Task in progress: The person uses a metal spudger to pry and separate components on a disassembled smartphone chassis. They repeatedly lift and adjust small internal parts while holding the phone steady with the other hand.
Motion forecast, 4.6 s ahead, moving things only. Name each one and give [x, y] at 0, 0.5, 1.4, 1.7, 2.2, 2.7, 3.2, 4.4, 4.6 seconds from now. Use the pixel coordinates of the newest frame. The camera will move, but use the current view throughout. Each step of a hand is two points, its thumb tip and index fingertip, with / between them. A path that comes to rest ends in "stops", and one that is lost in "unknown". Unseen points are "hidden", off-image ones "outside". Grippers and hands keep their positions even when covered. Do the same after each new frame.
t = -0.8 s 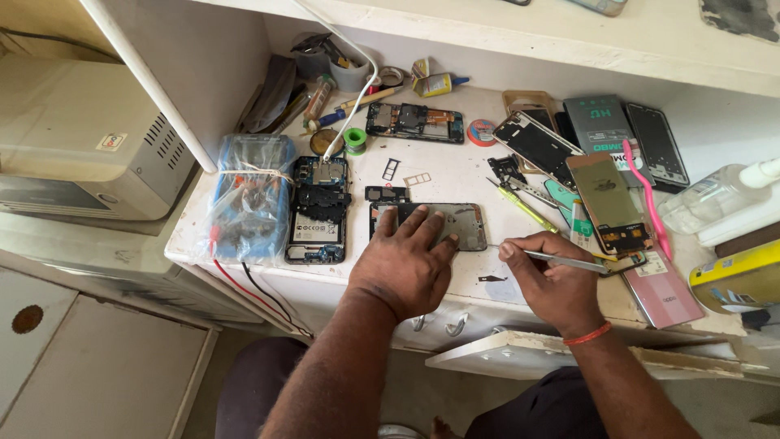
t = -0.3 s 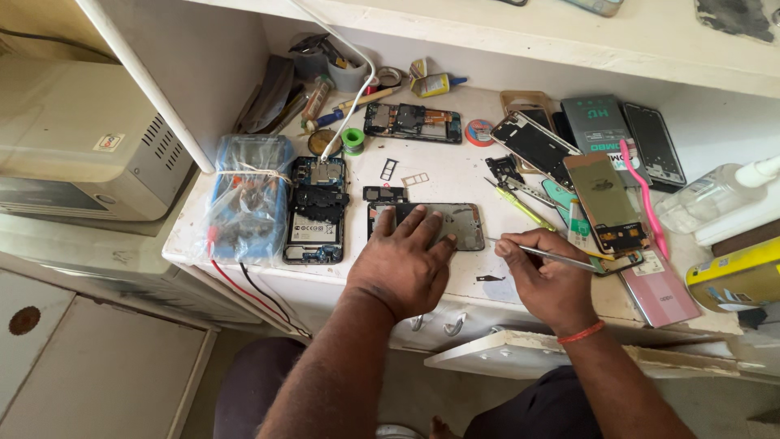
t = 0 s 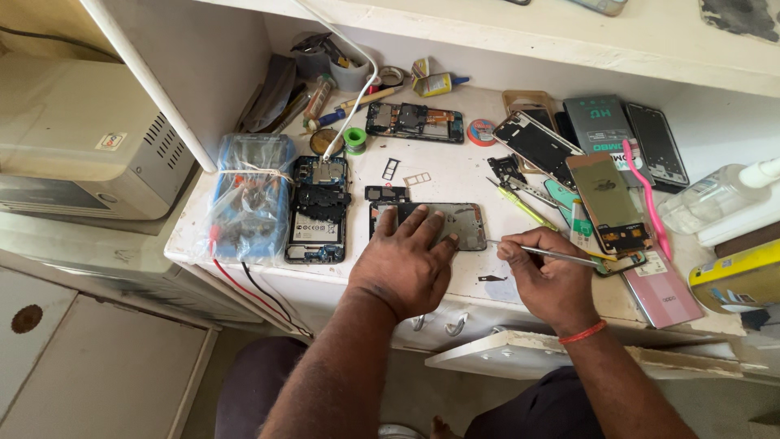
thin metal spudger: [545, 252] [536, 205] [532, 207] [530, 204] [530, 206] [530, 207] [527, 212] [533, 221] [529, 226]
right hand: [505, 247]/[506, 244] [499, 221]/[502, 226] [496, 221]/[498, 226] [494, 222]/[497, 224] [493, 224]/[497, 225] [493, 223]/[498, 225] [492, 226]/[499, 227] [494, 233]/[494, 236] [488, 239]/[486, 242]

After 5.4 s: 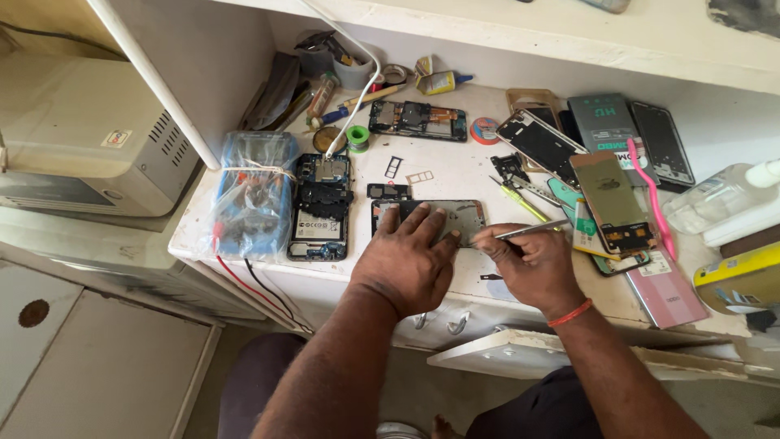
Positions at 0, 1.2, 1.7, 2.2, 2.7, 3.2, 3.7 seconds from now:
thin metal spudger: [518, 233] [541, 224] [539, 219] [542, 222] [529, 250] [525, 247] [521, 245]
right hand: [479, 241]/[477, 241] [500, 230]/[503, 230] [502, 226]/[503, 228] [505, 224]/[503, 225] [498, 237]/[502, 223] [494, 232]/[497, 218] [490, 230]/[495, 217]

